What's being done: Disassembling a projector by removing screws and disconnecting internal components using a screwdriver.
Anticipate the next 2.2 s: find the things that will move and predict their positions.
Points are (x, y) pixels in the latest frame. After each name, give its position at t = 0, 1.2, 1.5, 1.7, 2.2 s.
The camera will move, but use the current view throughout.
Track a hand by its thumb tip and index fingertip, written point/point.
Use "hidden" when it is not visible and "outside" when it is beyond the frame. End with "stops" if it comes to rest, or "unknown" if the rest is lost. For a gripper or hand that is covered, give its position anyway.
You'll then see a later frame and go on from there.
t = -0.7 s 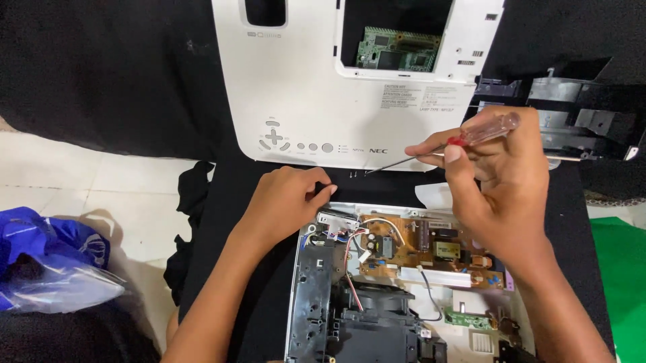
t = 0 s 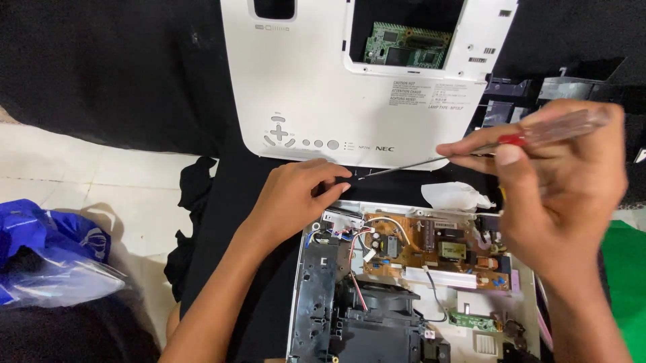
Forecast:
long screwdriver with clear red handle: (490, 146) (582, 217) (590, 225) hidden hidden
small silver screw: (357, 179) (410, 212) (420, 212) hidden hidden
left hand: (344, 187)/(349, 178) (430, 224)/(427, 215) (442, 223)/(442, 225) (452, 234)/(454, 239) (427, 244)/(437, 242)
right hand: (510, 141)/(529, 128) outside/(625, 211) outside/(626, 226) unknown

